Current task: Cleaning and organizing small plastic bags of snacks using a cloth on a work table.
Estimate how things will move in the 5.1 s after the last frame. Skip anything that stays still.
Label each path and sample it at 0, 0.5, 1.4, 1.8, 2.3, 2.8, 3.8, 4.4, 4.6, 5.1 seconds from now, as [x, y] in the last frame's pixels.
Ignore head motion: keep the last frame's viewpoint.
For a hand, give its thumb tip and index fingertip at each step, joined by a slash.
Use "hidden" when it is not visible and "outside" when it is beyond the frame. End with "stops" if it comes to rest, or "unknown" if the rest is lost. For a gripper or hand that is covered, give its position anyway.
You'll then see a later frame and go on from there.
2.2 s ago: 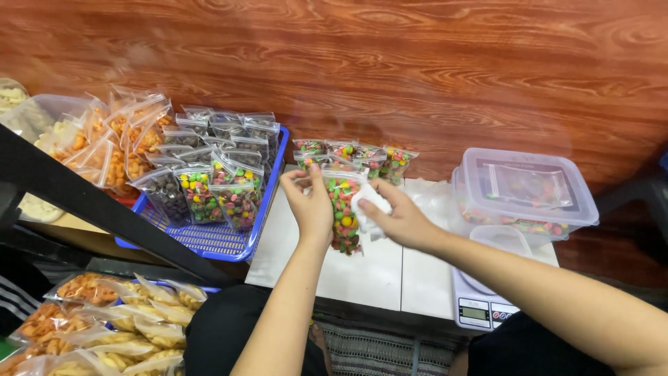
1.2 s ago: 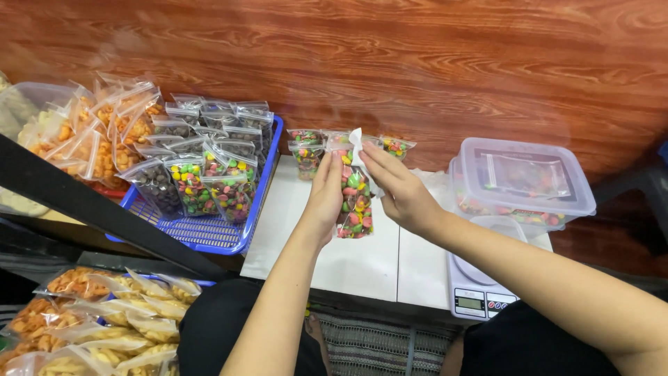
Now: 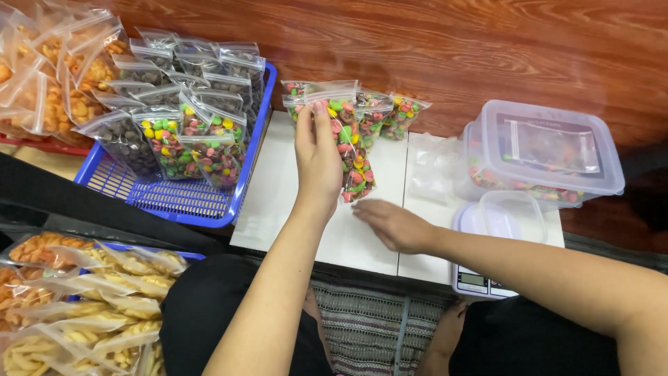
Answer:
zip bag of multicolored snacks: [344, 146] [356, 151] [376, 192] [391, 174] [394, 174] [298, 107] hidden hidden hidden [115, 169]
left hand: [318, 105]/[332, 105] [346, 105]/[346, 115] [390, 141]/[384, 169] [362, 114]/[376, 162] [394, 116]/[398, 137] [525, 243]/[504, 210] [408, 188]/[401, 174] [413, 188]/[402, 181] [396, 178]/[376, 177] [360, 134]/[350, 135]
right hand: [373, 222]/[355, 217] [406, 315]/[409, 321] [404, 151]/[402, 169] [421, 123]/[416, 154] [418, 134]/[418, 138] [346, 84]/[358, 92] [128, 131]/[139, 139] [122, 150]/[141, 148] [117, 137]/[133, 131] [375, 111]/[378, 102]

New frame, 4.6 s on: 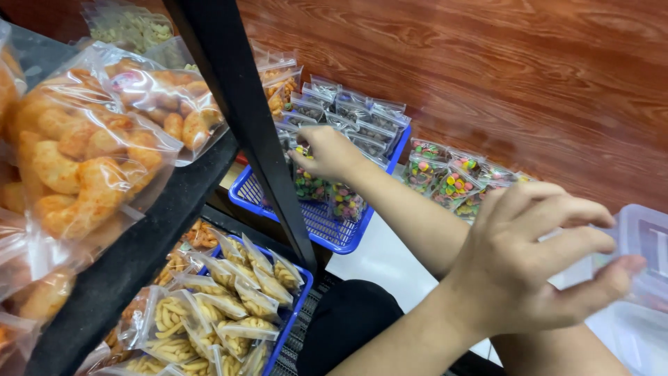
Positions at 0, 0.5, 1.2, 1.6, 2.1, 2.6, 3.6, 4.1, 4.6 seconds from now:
crumpled white tissue cloth: [494, 291] [494, 291] [494, 291] [494, 291] [494, 291] [494, 291] [494, 291] [484, 293] [592, 202]
zip bag of multicolored snacks: [454, 188] hidden hidden hidden [509, 247] [491, 229] [506, 205] [477, 215] [508, 233]
left hand: [641, 257]/[607, 250] [561, 206]/[549, 205] [570, 200]/[559, 202] [552, 199]/[543, 197] [565, 207]/[571, 204] [528, 175]/[537, 187] [569, 199]/[567, 204] [496, 176]/[498, 185] [561, 214]/[563, 215]
right hand: [290, 152]/[300, 150] [505, 181]/[509, 172] [464, 189]/[469, 169] [465, 182]/[470, 179] [566, 197]/[567, 191] [490, 297]/[476, 278] [566, 211]/[569, 216] [494, 303]/[480, 287] [559, 230]/[551, 197]

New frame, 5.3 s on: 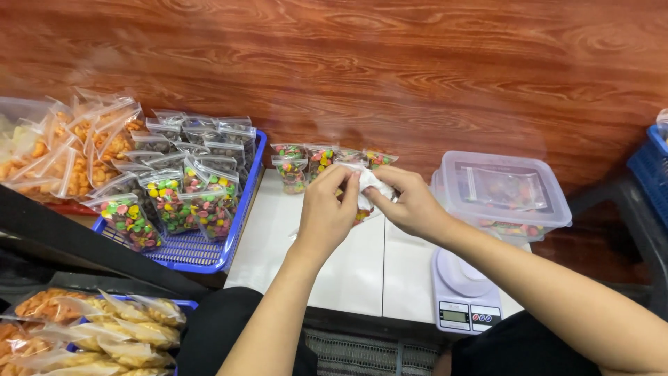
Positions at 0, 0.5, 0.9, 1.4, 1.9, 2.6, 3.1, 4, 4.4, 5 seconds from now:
crumpled white tissue cloth: [371, 184] [374, 186] [387, 222] [378, 268] stops
zip bag of multicolored snacks: [358, 207] [352, 207] [318, 195] [339, 199] [374, 212] [384, 225] [395, 217] [183, 194] [121, 220] [138, 233]
left hand: [357, 173]/[357, 189] [352, 167]/[356, 184] [291, 147]/[302, 164] [330, 165]/[329, 164] [369, 170]/[363, 163] [411, 239]/[398, 225] [416, 223]/[393, 223] [404, 271]/[395, 234] [336, 260]/[321, 227] [341, 245]/[328, 221]
right hand: [368, 189]/[360, 187] [368, 189]/[369, 193] [387, 227]/[385, 216] [367, 214]/[358, 209] [390, 164]/[391, 180] [387, 171]/[390, 177] [387, 165]/[397, 189] [244, 153]/[250, 156] [162, 186]/[163, 192] [166, 202]/[170, 205]

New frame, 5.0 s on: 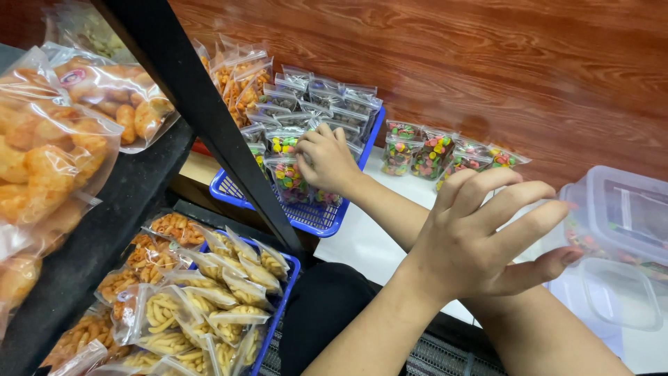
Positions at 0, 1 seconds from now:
zip bag of multicolored snacks: [289, 180] [307, 185]
left hand: [580, 245]/[561, 214] [532, 191]/[516, 176]
right hand: [297, 155]/[298, 159] [422, 205]/[419, 194]

